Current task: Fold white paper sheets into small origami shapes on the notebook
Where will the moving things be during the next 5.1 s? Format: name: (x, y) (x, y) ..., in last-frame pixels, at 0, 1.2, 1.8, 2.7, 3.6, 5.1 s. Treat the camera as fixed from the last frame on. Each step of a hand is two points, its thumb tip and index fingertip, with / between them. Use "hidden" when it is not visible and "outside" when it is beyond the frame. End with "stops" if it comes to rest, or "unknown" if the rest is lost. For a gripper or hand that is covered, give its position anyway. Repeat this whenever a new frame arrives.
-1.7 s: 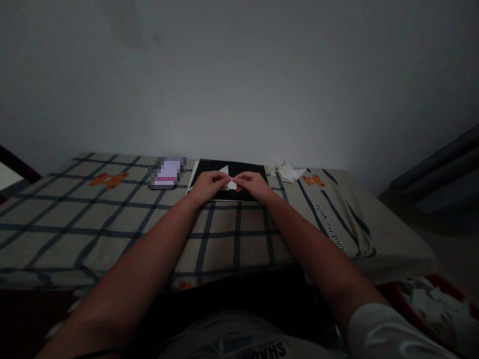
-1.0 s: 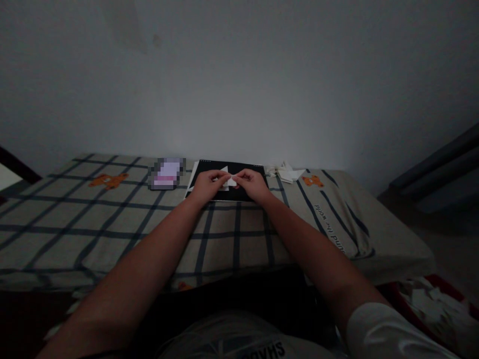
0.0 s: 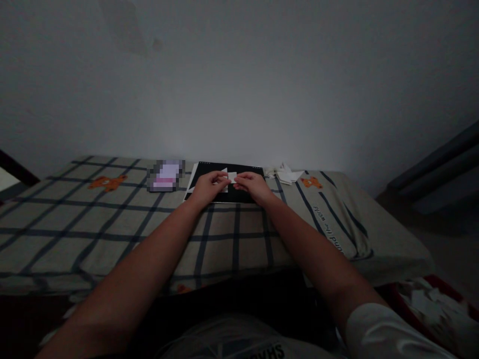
white paper sheet: (224, 175) (223, 181) (226, 177) (230, 171) (233, 186) (232, 185)
left hand: (231, 180)/(229, 175) (224, 190)/(222, 175) (213, 167)/(215, 175) (218, 168)/(220, 170) (212, 167)/(226, 176) (228, 175)/(228, 179)
right hand: (235, 179)/(235, 178) (271, 173)/(271, 175) (236, 180)/(238, 184) (245, 175)/(249, 178) (250, 177)/(247, 174) (238, 176)/(237, 179)

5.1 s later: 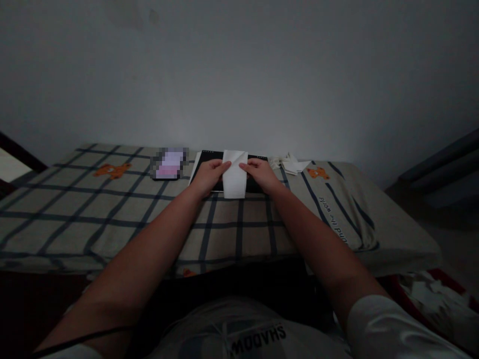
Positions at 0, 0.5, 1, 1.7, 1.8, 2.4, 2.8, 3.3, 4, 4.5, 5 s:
left hand: (231, 163)/(230, 168) (231, 164)/(227, 169) (230, 164)/(225, 170) (231, 166)/(231, 168) (231, 166)/(231, 168) (231, 168)/(231, 170) (229, 163)/(229, 166) (226, 160)/(227, 162) (225, 160)/(224, 161) (221, 158)/(224, 159) (231, 165)/(231, 168)

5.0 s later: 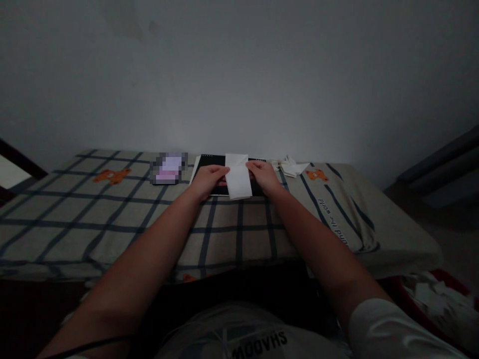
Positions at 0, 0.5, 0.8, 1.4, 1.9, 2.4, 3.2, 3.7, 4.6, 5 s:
white paper sheet: (238, 177) (234, 172) (236, 172) (234, 169) (234, 166) (235, 161) (238, 158) (239, 155) (236, 184) (235, 186)
right hand: (246, 164)/(244, 168) (242, 167)/(240, 170) (245, 166)/(242, 169) (242, 169)/(241, 171) (243, 167)/(241, 169) (244, 168)/(243, 169) (246, 165)/(245, 167) (247, 163)/(246, 166) (237, 172)/(236, 171) (235, 175)/(236, 175)

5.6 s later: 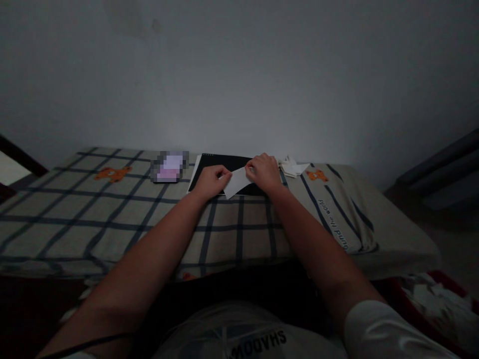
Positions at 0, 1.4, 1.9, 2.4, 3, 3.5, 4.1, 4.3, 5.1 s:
white paper sheet: (239, 181) (236, 182) (235, 181) (236, 176) (235, 174) (238, 157) (233, 166) (234, 166) (228, 158)
left hand: (231, 174)/(230, 178) (232, 173)/(232, 175) (230, 173)/(229, 174) (223, 169)/(223, 170) (219, 166)/(220, 167) (222, 163)/(222, 169) (225, 163)/(225, 173) (230, 168)/(228, 173) (222, 163)/(222, 170)
right hand: (247, 167)/(248, 169) (239, 171)/(239, 166) (243, 170)/(244, 172) (250, 166)/(251, 169) (250, 166)/(251, 168) (254, 161)/(253, 162) (242, 168)/(241, 169) (243, 167)/(242, 169) (237, 174)/(239, 176)

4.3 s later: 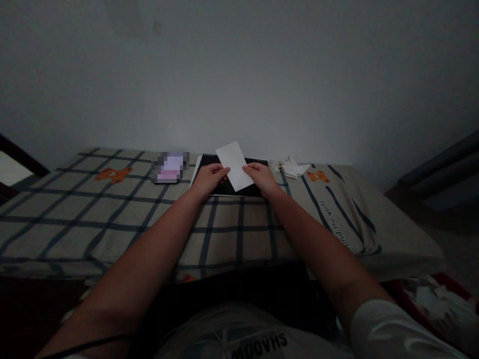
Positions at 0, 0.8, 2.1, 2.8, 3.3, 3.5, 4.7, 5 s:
white paper sheet: (235, 167) (229, 158) (235, 168) (234, 169) (230, 166) (230, 167) (232, 172) (232, 173)
left hand: (230, 169)/(228, 173) (223, 164)/(223, 171) (226, 167)/(227, 171) (231, 168)/(232, 170) (235, 173)/(232, 167) (238, 176)/(230, 165) (236, 174)/(234, 172) (235, 170)/(233, 171)

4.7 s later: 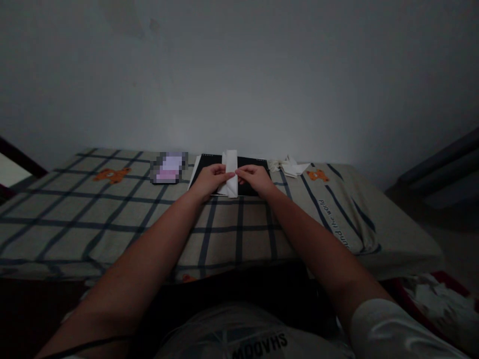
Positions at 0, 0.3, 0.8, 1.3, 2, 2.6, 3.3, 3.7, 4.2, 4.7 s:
left hand: (235, 174)/(232, 171) (234, 170)/(232, 171) (232, 169)/(229, 174) (233, 171)/(230, 176) (230, 167)/(229, 170) (228, 166)/(225, 167) (226, 164)/(227, 169) (230, 168)/(227, 174) (233, 171)/(228, 176) (233, 172)/(229, 177)

